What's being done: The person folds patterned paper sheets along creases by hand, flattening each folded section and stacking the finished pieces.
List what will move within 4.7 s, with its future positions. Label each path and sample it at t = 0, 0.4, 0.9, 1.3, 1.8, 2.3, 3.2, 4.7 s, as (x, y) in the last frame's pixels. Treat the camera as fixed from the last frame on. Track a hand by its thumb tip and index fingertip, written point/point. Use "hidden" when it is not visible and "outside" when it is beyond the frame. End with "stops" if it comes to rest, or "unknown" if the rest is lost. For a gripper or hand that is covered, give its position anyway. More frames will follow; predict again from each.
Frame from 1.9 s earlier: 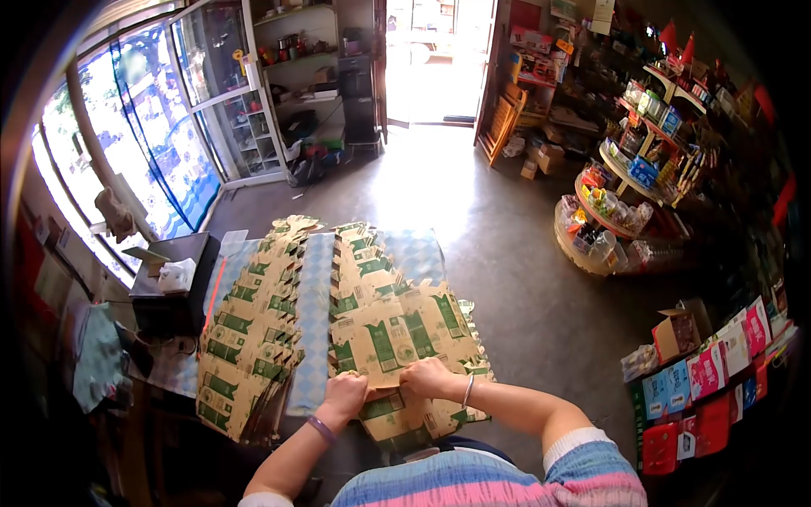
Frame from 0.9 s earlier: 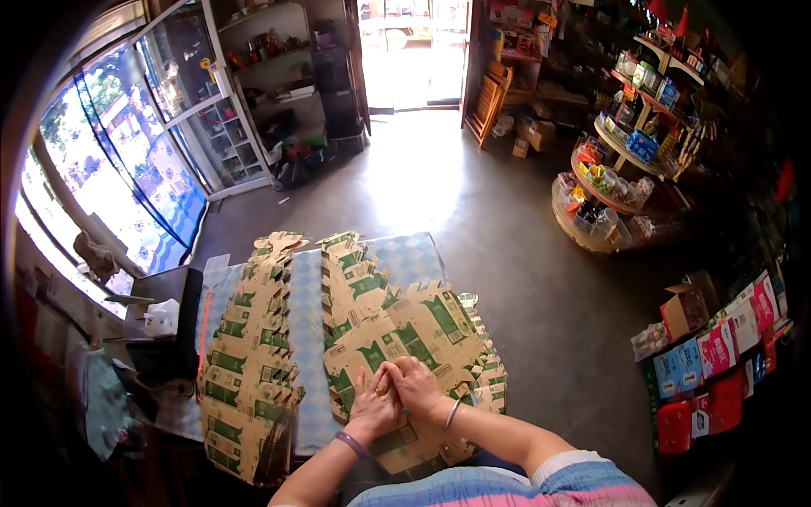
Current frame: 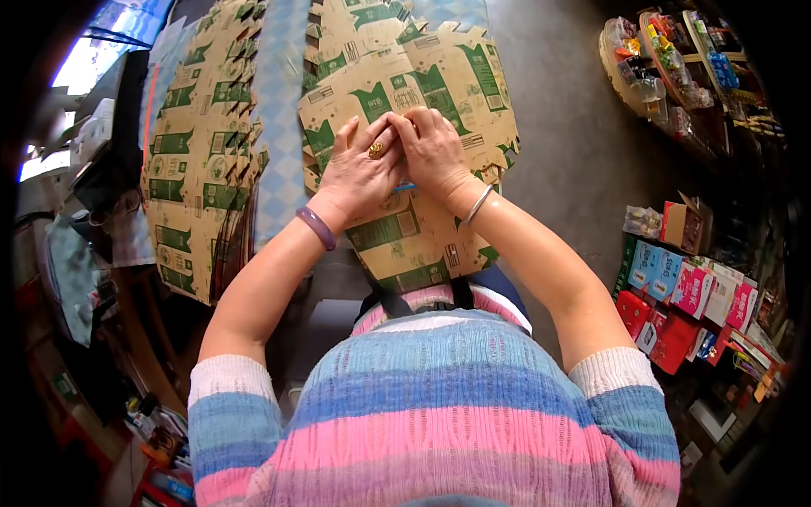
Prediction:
bunch of green-printed brown paper sheets: (405, 94) (404, 93) (409, 111) (464, 114) (568, 147) (544, 132) (503, 180) (503, 180)
bunch of green-printed brown paper sheets: (361, 25) (361, 25) (361, 25) (361, 25) (361, 25) (361, 25) (361, 25) (409, 139)
left hand: (402, 164)/(404, 137) (402, 165)/(404, 139) (381, 191)/(375, 185) (469, 208)/(473, 191) (387, 161)/(385, 132) (388, 160)/(388, 128) (391, 161)/(384, 132) (391, 160)/(384, 133)
right hand: (403, 142)/(392, 118) (402, 143)/(393, 121) (427, 196)/(422, 197) (499, 182)/(497, 177) (609, 153)/(605, 149) (585, 141)/(581, 134) (501, 112)/(492, 106) (476, 140)/(484, 145)

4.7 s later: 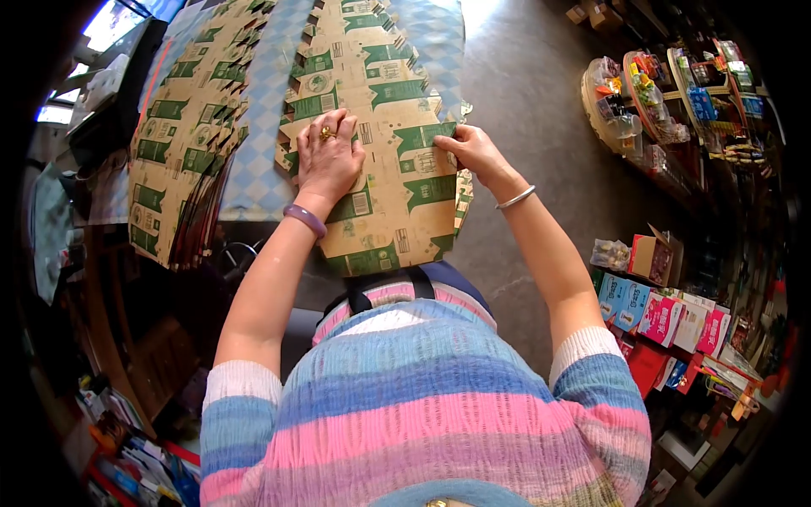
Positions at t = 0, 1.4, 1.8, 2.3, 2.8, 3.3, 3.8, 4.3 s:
bunch of green-printed brown paper sheets: (378, 137) (363, 141) (361, 142) (363, 143) (361, 146) (363, 142) (360, 125) (375, 148)
left hand: (355, 144)/(353, 120) (293, 163)/(310, 156) (294, 164)/(310, 156) (295, 165)/(310, 157) (294, 166)/(310, 158) (299, 168)/(310, 158) (291, 183)/(306, 161) (303, 174)/(312, 163)
right hand: (436, 135)/(443, 142) (409, 179)/(401, 128) (408, 185)/(394, 129) (410, 186)/(389, 130) (414, 186)/(388, 148) (416, 181)/(391, 149) (417, 150)/(412, 146) (487, 168)/(471, 140)

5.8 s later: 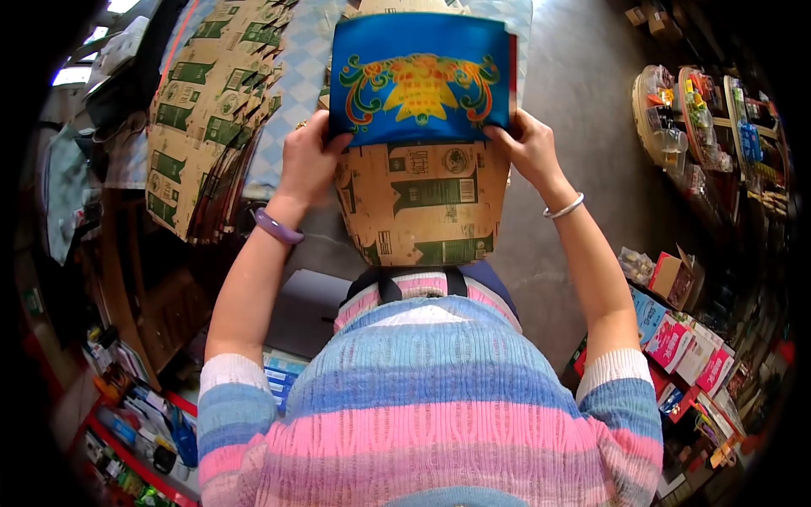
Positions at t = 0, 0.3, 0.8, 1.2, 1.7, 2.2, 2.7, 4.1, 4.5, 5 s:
bunch of green-printed brown paper sheets: (418, 82) (422, 86) (419, 86) (417, 86) (422, 83) (427, 83) (424, 82) (417, 73) (372, 35) (375, 90)
left hand: (349, 134)/(337, 125) (348, 131)/(334, 120) (352, 130)/(337, 122) (357, 119)/(335, 115) (405, 123)/(419, 88) (439, 118)/(457, 87) (435, 115)/(446, 74) (358, 93)/(344, 52) (308, 107)/(299, 101) (268, 73)/(267, 60)
right hand: (488, 129)/(499, 126) (486, 127)/(498, 121) (478, 111)/(497, 112) (468, 103)/(498, 109) (464, 103)/(501, 111) (476, 108)/(503, 90) (447, 81)/(448, 48) (496, 80)/(508, 70) (494, 14)/(496, 6) (395, 237)/(388, 227)

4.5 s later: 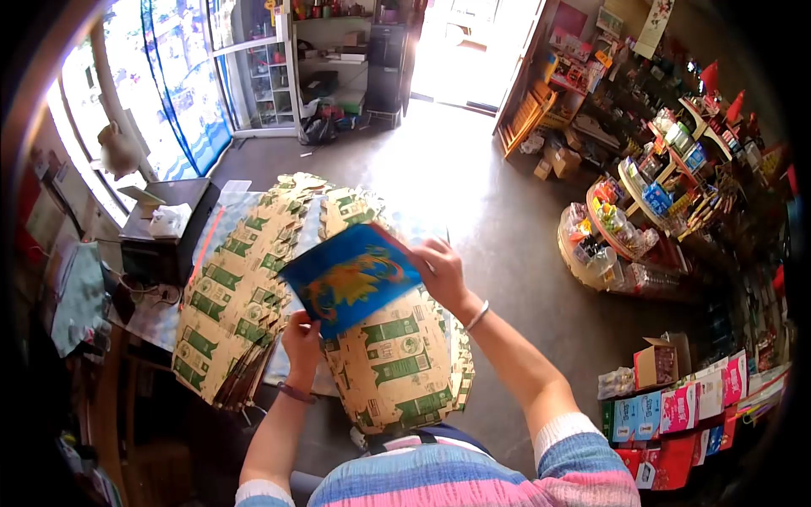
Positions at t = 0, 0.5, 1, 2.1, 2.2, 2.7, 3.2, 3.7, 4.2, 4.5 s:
bunch of green-printed brown paper sheets: (352, 279) (357, 311) (380, 323) (384, 311) (386, 311) (386, 299) (386, 297) (388, 300) (393, 297) (398, 298)
left hand: (315, 322)/(309, 317) (286, 295)/(284, 285) (357, 380)/(359, 371) (391, 356)/(395, 327) (391, 354)/(395, 324) (387, 345)/(390, 322) (385, 348)/(388, 325) (379, 347)/(378, 324) (380, 343)/(378, 322) (381, 361)/(376, 347)
right hand: (410, 260)/(409, 256) (379, 382)/(374, 376) (398, 376)/(394, 371) (398, 364)/(412, 351) (399, 365)/(413, 352) (387, 340)/(383, 328) stops

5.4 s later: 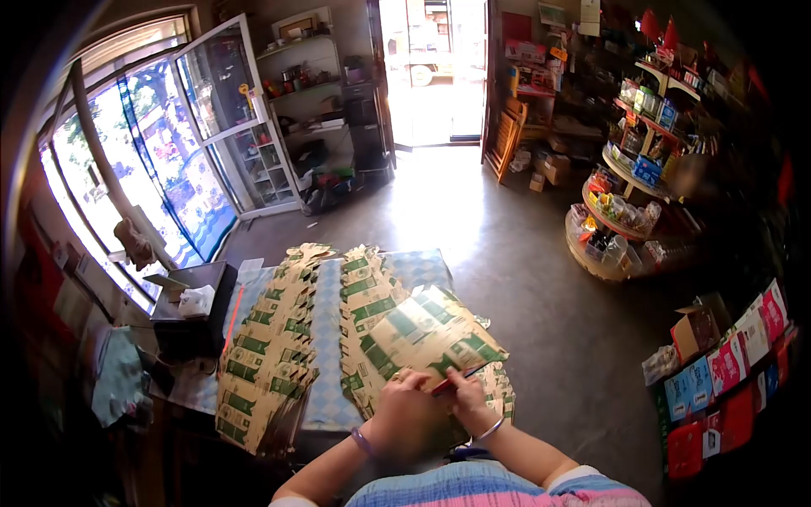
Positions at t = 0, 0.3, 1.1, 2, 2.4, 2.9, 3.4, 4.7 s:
bunch of green-printed brown paper sheets: (431, 336) (475, 329) (479, 339) (498, 333) (519, 346) (539, 400) (510, 352) (482, 386)
left hand: (425, 393)/(425, 379) (427, 377)/(418, 363) (472, 376)/(471, 360) (491, 377)/(490, 359) (507, 381)/(506, 373) (397, 366)/(391, 350) (396, 364)/(393, 348) (383, 378)/(375, 359)
right hand: (450, 366)/(447, 365) (495, 342)/(494, 337) (519, 347)/(513, 359) (550, 344)/(543, 354) (547, 365)/(541, 366) (552, 380)/(554, 379) (537, 342)/(538, 331) (457, 332)/(453, 330)

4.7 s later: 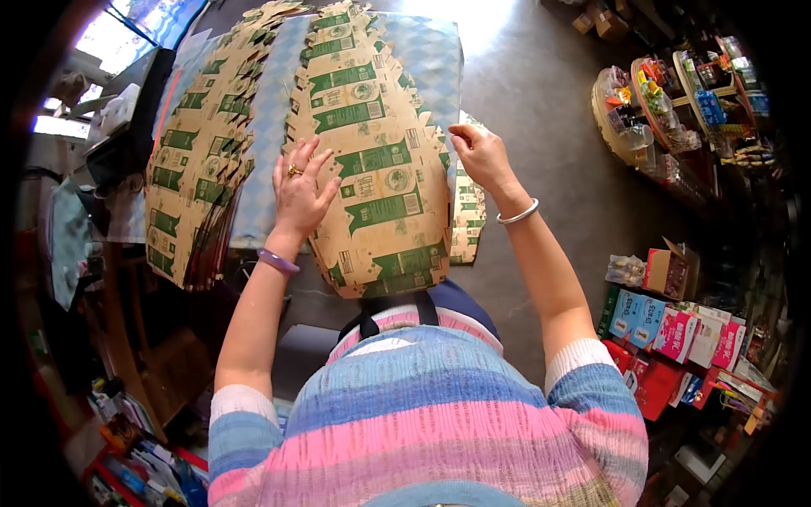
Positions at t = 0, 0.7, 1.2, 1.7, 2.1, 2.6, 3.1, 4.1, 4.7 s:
bunch of green-printed brown paper sheets: (367, 158) (367, 158) (365, 163) (358, 160) (348, 162) (344, 159) (346, 151) (360, 160) (357, 173)
left hand: (336, 181)/(329, 151) (331, 199)/(325, 168) (331, 199)/(326, 168) (299, 184)/(274, 158) (264, 177)/(270, 156) (245, 177)/(263, 148) (251, 184)/(260, 151) (287, 186)/(286, 171) (291, 195)/(288, 185)
right hand: (456, 137)/(450, 131) (450, 144)/(441, 141) (445, 144)/(442, 143) (434, 143)/(428, 143) (441, 149)/(435, 139) (460, 152)/(442, 132) (454, 156)/(444, 133) (453, 161)/(449, 134) (424, 191)/(416, 182)

